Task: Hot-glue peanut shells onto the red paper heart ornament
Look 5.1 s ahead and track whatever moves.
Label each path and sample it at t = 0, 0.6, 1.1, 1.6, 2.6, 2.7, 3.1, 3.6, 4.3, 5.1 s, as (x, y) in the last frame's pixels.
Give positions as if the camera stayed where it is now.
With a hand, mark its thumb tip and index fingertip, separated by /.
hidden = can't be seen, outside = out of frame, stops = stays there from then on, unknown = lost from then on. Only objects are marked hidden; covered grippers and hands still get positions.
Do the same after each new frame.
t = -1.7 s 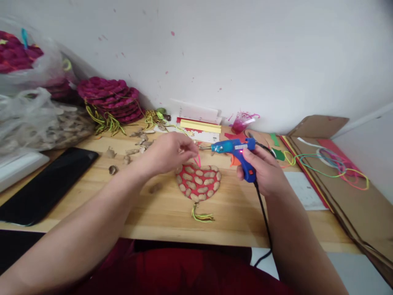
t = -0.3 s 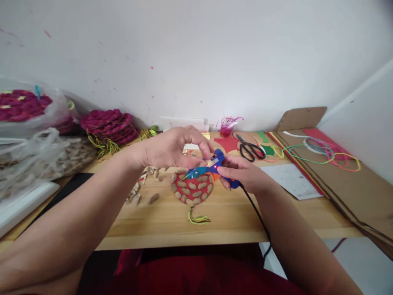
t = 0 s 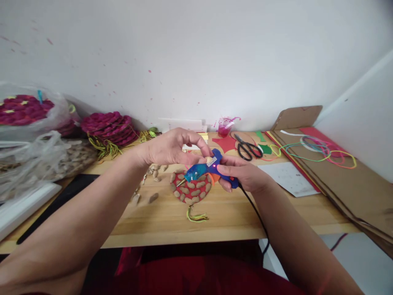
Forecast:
blue hot glue gun: (211, 167) (209, 168) (208, 168) (208, 168) (219, 155) (221, 154) (222, 150) (221, 150) (220, 150) (214, 156)
peanut shell half: hidden hidden hidden hidden (177, 150) (180, 154) (182, 159) (182, 161) (181, 161) (180, 156)
left hand: (205, 161)/(208, 158) (206, 161)/(207, 157) (205, 161)/(208, 157) (205, 160)/(206, 157) (176, 148)/(175, 152) (179, 156)/(178, 160) (180, 162)/(180, 166) (181, 163)/(182, 167) (179, 162)/(181, 169) (177, 159)/(178, 156)
right hand: (216, 167)/(210, 169) (215, 169)/(210, 169) (214, 169)/(209, 169) (214, 169)/(206, 166) (226, 157)/(221, 156) (226, 156)/(221, 154) (226, 153)/(222, 153) (224, 154)/(219, 152) (224, 154)/(219, 152) (216, 159)/(216, 161)

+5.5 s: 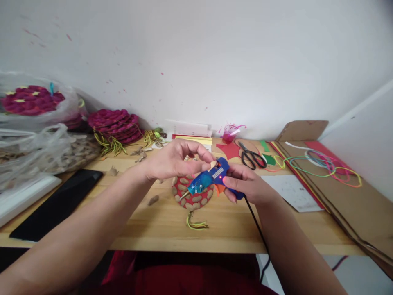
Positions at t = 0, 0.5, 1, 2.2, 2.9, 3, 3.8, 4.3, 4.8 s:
blue hot glue gun: (215, 177) (213, 179) (212, 179) (212, 180) (227, 164) stops
peanut shell half: (199, 163) (213, 166) (210, 167) (209, 168) (179, 156) (181, 161) (185, 164) stops
left hand: (212, 167)/(213, 165) (212, 170)/(213, 168) (207, 173)/(209, 168) (208, 174)/(209, 168) (178, 158)/(174, 164) (180, 162)/(176, 167) (183, 165)/(180, 172) stops
right hand: (222, 179)/(217, 180) (219, 181)/(214, 185) (218, 181)/(208, 178) (217, 182)/(212, 181) (233, 167)/(225, 164) (232, 165)/(225, 162) stops

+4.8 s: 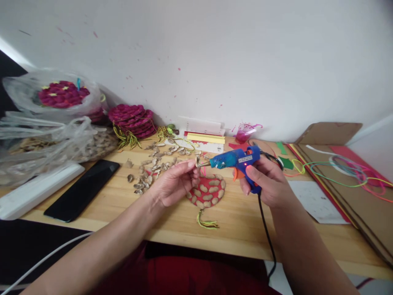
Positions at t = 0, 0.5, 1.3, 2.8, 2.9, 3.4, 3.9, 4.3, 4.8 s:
blue hot glue gun: (242, 162) (241, 156) (229, 162) stops
left hand: (197, 163)/(193, 167) (197, 163)/(194, 162) (202, 179)/(201, 181) (202, 178)/(207, 181) (201, 176)/(205, 181) (201, 176)/(204, 180) (202, 176)/(205, 181) (201, 176)/(206, 180) (198, 170)/(206, 174)
right hand: (246, 167)/(241, 164) (243, 159)/(241, 161) (220, 166)/(223, 169) (219, 168)/(223, 171) stops

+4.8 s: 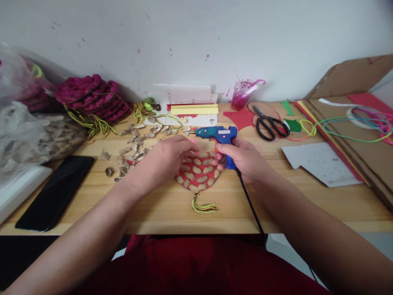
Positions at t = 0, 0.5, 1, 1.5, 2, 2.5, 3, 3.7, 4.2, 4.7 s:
left hand: (186, 151)/(198, 154) (190, 174)/(202, 161) (190, 172)/(199, 166) (192, 173)/(198, 168) (194, 174)/(197, 170) (195, 176)/(199, 170) (188, 170)/(203, 162) (196, 174)/(202, 169) (197, 174)/(201, 172) (199, 175)/(203, 172)

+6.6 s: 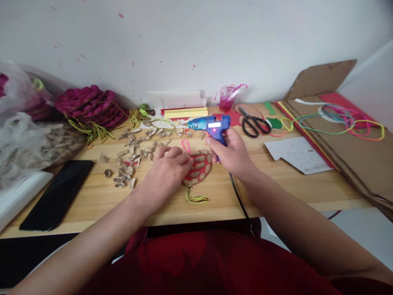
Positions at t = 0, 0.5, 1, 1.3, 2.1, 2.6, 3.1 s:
left hand: (191, 168)/(193, 165) (192, 169)/(193, 168) (192, 169)/(191, 169) (192, 170)/(191, 169) (177, 163)/(187, 160) (191, 167)/(192, 165) (189, 167)/(190, 165)

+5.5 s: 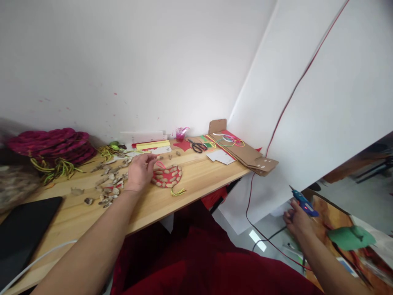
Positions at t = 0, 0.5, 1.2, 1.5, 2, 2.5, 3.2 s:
blue hot glue gun: (303, 203) (227, 161) (177, 144) (174, 147) (178, 150) (173, 158) (172, 159)
peanut shell half: hidden (131, 154) (159, 142) (158, 141) (172, 143) (164, 139) (166, 142)
left hand: (156, 159)/(156, 159) (129, 154)/(128, 153) (155, 143)/(157, 142) (155, 144)/(158, 141) (167, 145)/(172, 139) (165, 139)/(164, 141) (168, 143)/(168, 144)
right hand: (283, 191)/(290, 200) (220, 164)/(223, 168) (174, 148)/(178, 153) (171, 152)/(175, 157) (173, 155)/(172, 155) (177, 158)/(180, 167) (176, 157)/(180, 166)

